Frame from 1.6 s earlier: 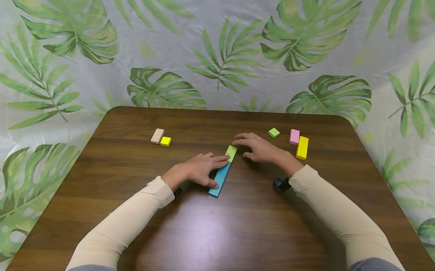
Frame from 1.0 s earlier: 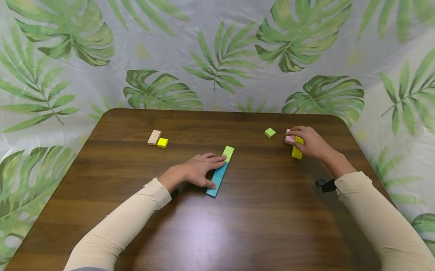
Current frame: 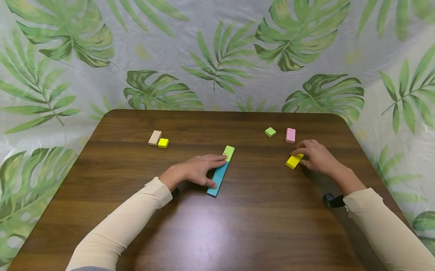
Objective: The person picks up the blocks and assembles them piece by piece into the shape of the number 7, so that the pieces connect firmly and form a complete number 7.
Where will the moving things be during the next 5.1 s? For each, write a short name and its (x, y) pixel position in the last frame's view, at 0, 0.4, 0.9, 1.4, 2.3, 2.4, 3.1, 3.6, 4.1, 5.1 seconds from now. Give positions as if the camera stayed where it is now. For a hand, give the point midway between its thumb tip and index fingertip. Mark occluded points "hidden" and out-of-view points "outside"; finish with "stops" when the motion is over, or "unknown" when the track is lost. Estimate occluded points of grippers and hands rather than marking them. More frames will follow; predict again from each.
long yellow block: (296, 159) (283, 165) (264, 163) (261, 160) (246, 145) (245, 143) (236, 141) (234, 141) (229, 143) (229, 143)
right hand: (297, 158) (285, 164) (266, 161) (263, 158) (249, 144) (248, 142) (239, 138) (236, 138) (232, 140) (232, 141)

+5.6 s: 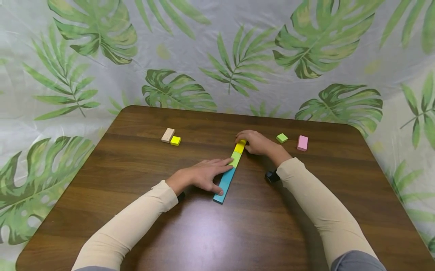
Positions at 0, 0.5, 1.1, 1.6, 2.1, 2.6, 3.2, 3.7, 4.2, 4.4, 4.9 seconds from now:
right hand: (244, 143) (244, 144) (256, 135) (283, 141) (291, 142) (296, 141) (293, 140) (282, 137) (282, 138) (282, 138) (277, 136)

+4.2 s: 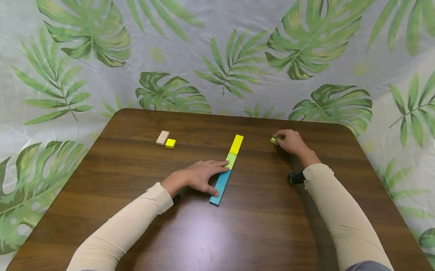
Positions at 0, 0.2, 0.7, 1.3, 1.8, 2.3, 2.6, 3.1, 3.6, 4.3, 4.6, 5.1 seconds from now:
small green square block: (275, 140) (275, 140) (270, 139) (262, 135) (251, 133) (244, 132) (242, 132) stops
right hand: (277, 139) (277, 139) (272, 137) (265, 134) (254, 131) (248, 130) (245, 130) (243, 131) (243, 131) (243, 132) (243, 132) (253, 129)

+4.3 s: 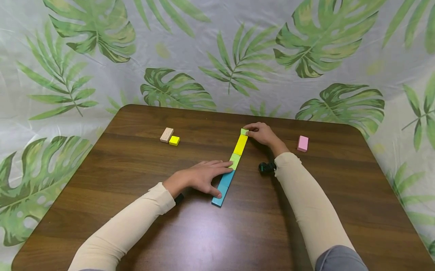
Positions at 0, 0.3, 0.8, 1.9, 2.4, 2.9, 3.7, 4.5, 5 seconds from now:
pink block: (303, 144) (303, 144) (303, 144) (302, 142) (293, 141) (277, 137) (260, 129) (249, 124) (239, 123)
right hand: (248, 131) (248, 131) (259, 128) (302, 142) (294, 140) (278, 135) (261, 128) (252, 124) (244, 122)

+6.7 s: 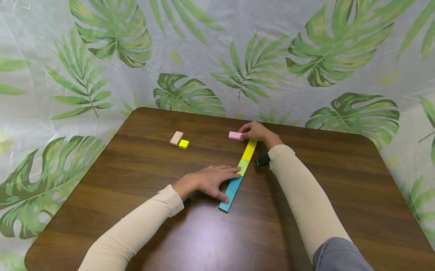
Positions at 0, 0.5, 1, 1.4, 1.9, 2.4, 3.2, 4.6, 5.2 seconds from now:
right hand: (242, 136) (246, 135) (247, 136) (248, 135) (249, 134) (262, 133) (265, 136) (251, 135) (251, 136)

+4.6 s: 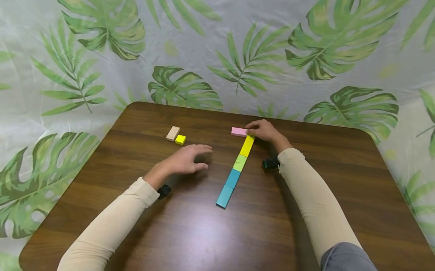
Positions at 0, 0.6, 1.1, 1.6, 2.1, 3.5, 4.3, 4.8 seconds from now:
beige wooden block: (173, 133) (173, 133) (173, 133) (175, 134) (175, 133) (213, 129) (223, 129) (226, 130)
left hand: (213, 158) (203, 148) (186, 129) (178, 129) (181, 130) (215, 128) (225, 128) (227, 128)

